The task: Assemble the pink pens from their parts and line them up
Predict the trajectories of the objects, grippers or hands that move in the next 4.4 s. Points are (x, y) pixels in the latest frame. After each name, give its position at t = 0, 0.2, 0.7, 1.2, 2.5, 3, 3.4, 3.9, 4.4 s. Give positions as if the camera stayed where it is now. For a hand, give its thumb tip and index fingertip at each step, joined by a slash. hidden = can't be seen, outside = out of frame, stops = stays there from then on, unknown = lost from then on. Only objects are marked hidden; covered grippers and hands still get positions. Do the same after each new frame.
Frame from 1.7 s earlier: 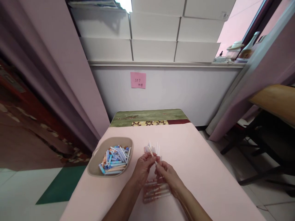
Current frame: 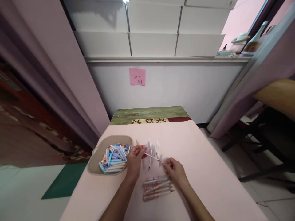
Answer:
pink pen: (155, 179) (155, 179) (155, 179) (153, 181) (151, 158) (152, 158) (153, 159) (145, 154) hidden
white pen refill: (153, 157) (151, 164) (151, 164) (151, 164) hidden hidden hidden hidden hidden
left hand: (146, 149)/(144, 147) (147, 150)/(147, 150) (146, 164)/(146, 161) (145, 164)/(145, 163) (152, 154)/(153, 155) (153, 154)/(153, 155) (152, 153)/(152, 154) (149, 155)/(147, 158) (148, 152)/(149, 159)
right hand: (164, 163)/(166, 167) (166, 158)/(166, 164) (163, 172)/(162, 172) (165, 179)/(160, 176) (157, 164)/(156, 169) (158, 163)/(157, 167) (160, 162)/(158, 168) (168, 158)/(167, 165) (159, 166)/(161, 174)

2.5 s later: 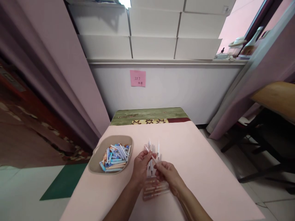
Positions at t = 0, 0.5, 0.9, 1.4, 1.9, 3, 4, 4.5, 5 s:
pink pen: (152, 156) (152, 155) (153, 156) (146, 152) hidden hidden hidden hidden hidden
pink pen: hidden hidden hidden (154, 176) (154, 176) (157, 162) (151, 164) (152, 162) (151, 161)
left hand: (152, 153)/(153, 154) (153, 153)/(153, 154) (152, 152)/(152, 153) (149, 154)/(147, 157) (148, 151)/(149, 158) (148, 163)/(149, 162) (152, 163)/(153, 160) (152, 158)/(153, 158) (150, 157)/(150, 155)
right hand: (157, 163)/(156, 167) (158, 161)/(157, 165) (160, 160)/(157, 167) (167, 157)/(167, 165) (159, 165)/(160, 173) (162, 169)/(161, 173) (155, 170)/(154, 174) (157, 164)/(153, 169) (153, 168)/(156, 170)

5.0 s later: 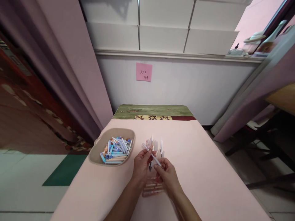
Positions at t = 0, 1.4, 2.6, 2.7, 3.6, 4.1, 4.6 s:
pink pen: (153, 156) (147, 141) hidden hidden hidden hidden hidden
pink pen: hidden (154, 178) (160, 161) (158, 161) (149, 168) (151, 164) (151, 159)
left hand: (152, 151)/(151, 150) (150, 143)/(150, 142) (141, 164)/(140, 161) (144, 162)/(144, 160) (150, 164)/(150, 162) (152, 161)/(153, 159) (152, 157)/(152, 154)
right hand: (154, 163)/(157, 165) (164, 164)/(163, 159) (165, 169)/(164, 172) (162, 165)/(161, 170) (152, 175)/(150, 177) (158, 165)/(153, 174) (155, 171)/(159, 169)

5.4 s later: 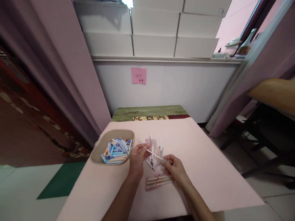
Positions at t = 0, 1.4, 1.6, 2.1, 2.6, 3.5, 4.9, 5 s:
pink pen: (156, 176) (157, 176) (161, 153) (155, 156) (153, 154) (151, 153) (148, 147) hidden
left hand: (147, 146)/(146, 146) (144, 158)/(143, 159) (148, 158)/(148, 156) (155, 153)/(157, 153) (154, 151)/(153, 150) (152, 151)/(152, 152) (150, 149)/(148, 149) (150, 152)/(149, 151)
right hand: (161, 161)/(165, 163) (168, 174)/(165, 175) (166, 160)/(165, 164) (157, 157)/(154, 165) (156, 158)/(157, 161) (159, 156)/(157, 165) (167, 149)/(165, 148) (166, 149)/(164, 148)

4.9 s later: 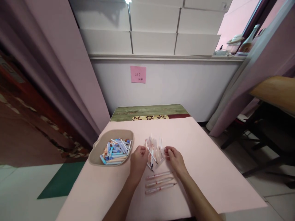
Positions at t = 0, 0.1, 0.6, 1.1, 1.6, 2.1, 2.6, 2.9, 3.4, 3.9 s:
pink pen: (158, 176) (158, 176) (158, 176) (158, 175) (151, 166) (150, 163) (152, 161) (153, 161) (153, 161) (141, 142)
translucent pen grip: (164, 152) (164, 151) (166, 153) (172, 157) stops
left hand: (149, 150)/(147, 149) (150, 152)/(148, 152) (145, 159)/(146, 161) (147, 176)/(150, 176) (150, 158)/(152, 156) (151, 159)/(151, 158) (151, 156)/(152, 155) (152, 156)/(153, 155) (153, 156)/(153, 153) (148, 143)/(145, 143)
right hand: (167, 150)/(165, 149) (166, 150)/(163, 148) (170, 159)/(168, 156) (171, 173)/(168, 175) (156, 170)/(152, 173) (150, 172)/(154, 173) (157, 160)/(153, 170) (157, 161)/(153, 168) (160, 159)/(155, 170) (170, 153)/(172, 161)

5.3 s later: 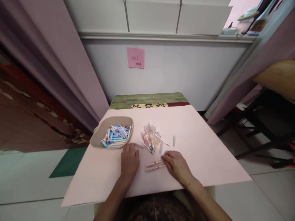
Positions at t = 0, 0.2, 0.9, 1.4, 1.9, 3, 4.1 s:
pink pen: (155, 163) (155, 161) (153, 152) (152, 148) (151, 145) (146, 133) hidden
white pen refill: (162, 140) (162, 140) (162, 140) (162, 140) (162, 140) (158, 133) (168, 131)
left hand: (137, 151)/(137, 145) (139, 149)/(140, 142) (152, 146)/(152, 145) (151, 144)/(150, 144) (151, 141)/(149, 142) (146, 136)/(144, 134) (142, 143)/(142, 140)
right hand: (165, 160)/(162, 160) (166, 157)/(164, 157) (156, 152)/(152, 158) (155, 153)/(156, 153) (157, 147)/(154, 155) (163, 137)/(164, 143) (173, 134)/(177, 134)

